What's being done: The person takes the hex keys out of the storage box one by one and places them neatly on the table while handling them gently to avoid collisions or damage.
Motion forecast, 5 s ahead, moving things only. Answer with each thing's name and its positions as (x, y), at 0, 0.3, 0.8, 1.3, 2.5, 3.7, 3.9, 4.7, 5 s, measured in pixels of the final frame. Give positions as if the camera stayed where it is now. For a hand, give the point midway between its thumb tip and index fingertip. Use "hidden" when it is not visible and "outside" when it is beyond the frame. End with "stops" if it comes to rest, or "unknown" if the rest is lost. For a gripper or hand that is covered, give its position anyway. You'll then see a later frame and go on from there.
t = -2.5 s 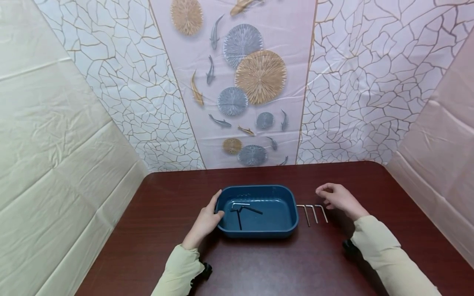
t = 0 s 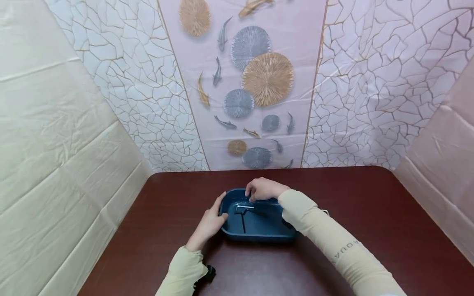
large black hex key: (255, 211) (255, 211) (255, 213) (257, 215) (258, 213) (259, 198) (266, 198) (303, 180) (319, 181)
right hand: (253, 198) (250, 205) (250, 211) (257, 214) (253, 211) (256, 194) (261, 191) (301, 174) (318, 175)

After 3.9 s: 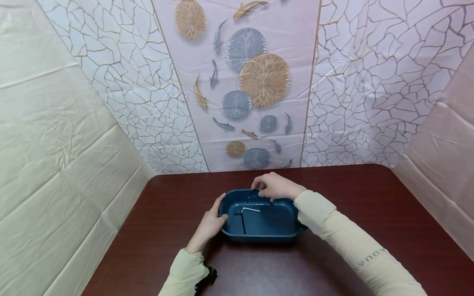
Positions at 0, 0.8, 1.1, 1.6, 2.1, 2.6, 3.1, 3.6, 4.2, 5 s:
large black hex key: (264, 198) (302, 179) (318, 181) (329, 190) (336, 200) (338, 208) stops
right hand: (260, 191) (299, 173) (316, 174) (327, 183) (334, 193) (336, 202) stops

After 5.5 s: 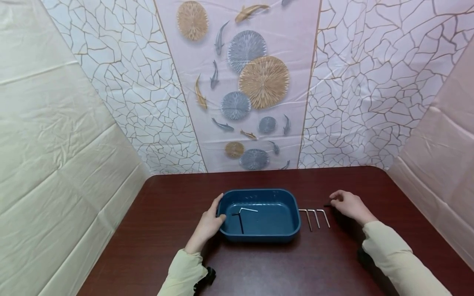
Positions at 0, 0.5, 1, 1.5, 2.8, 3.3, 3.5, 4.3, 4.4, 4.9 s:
right hand: (334, 199) (312, 182) (279, 176) (257, 183) (244, 210) (249, 213) (250, 214) (249, 213) (249, 212) (246, 205)

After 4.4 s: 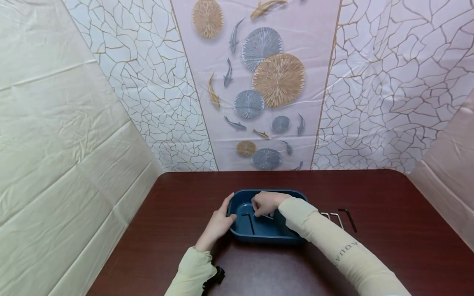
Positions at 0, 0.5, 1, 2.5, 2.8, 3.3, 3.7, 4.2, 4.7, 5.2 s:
silver hex key: (263, 215) (259, 208) (264, 203) (356, 193) (364, 200) (366, 213) (363, 214) stops
right hand: (260, 213) (257, 206) (262, 199) (353, 188) (360, 195) (363, 207) (362, 209) stops

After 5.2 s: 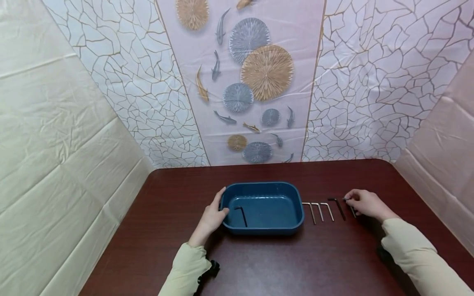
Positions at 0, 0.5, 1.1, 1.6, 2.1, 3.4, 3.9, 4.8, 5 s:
right hand: (350, 200) (349, 201) (349, 199) (333, 181) (291, 170) (244, 188) (242, 199) (243, 206) (243, 207)

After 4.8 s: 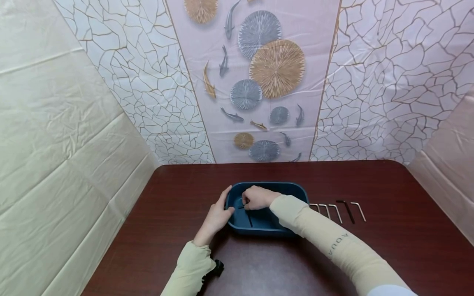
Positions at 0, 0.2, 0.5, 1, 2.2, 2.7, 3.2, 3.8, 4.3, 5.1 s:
small black hex key: (248, 214) (248, 214) (249, 214) (250, 215) (248, 215) (248, 210) (255, 198) (289, 182) (341, 180) (373, 198)
right hand: (249, 206) (249, 207) (249, 207) (249, 208) (246, 208) (245, 200) (253, 191) (287, 176) (338, 170) (369, 187)

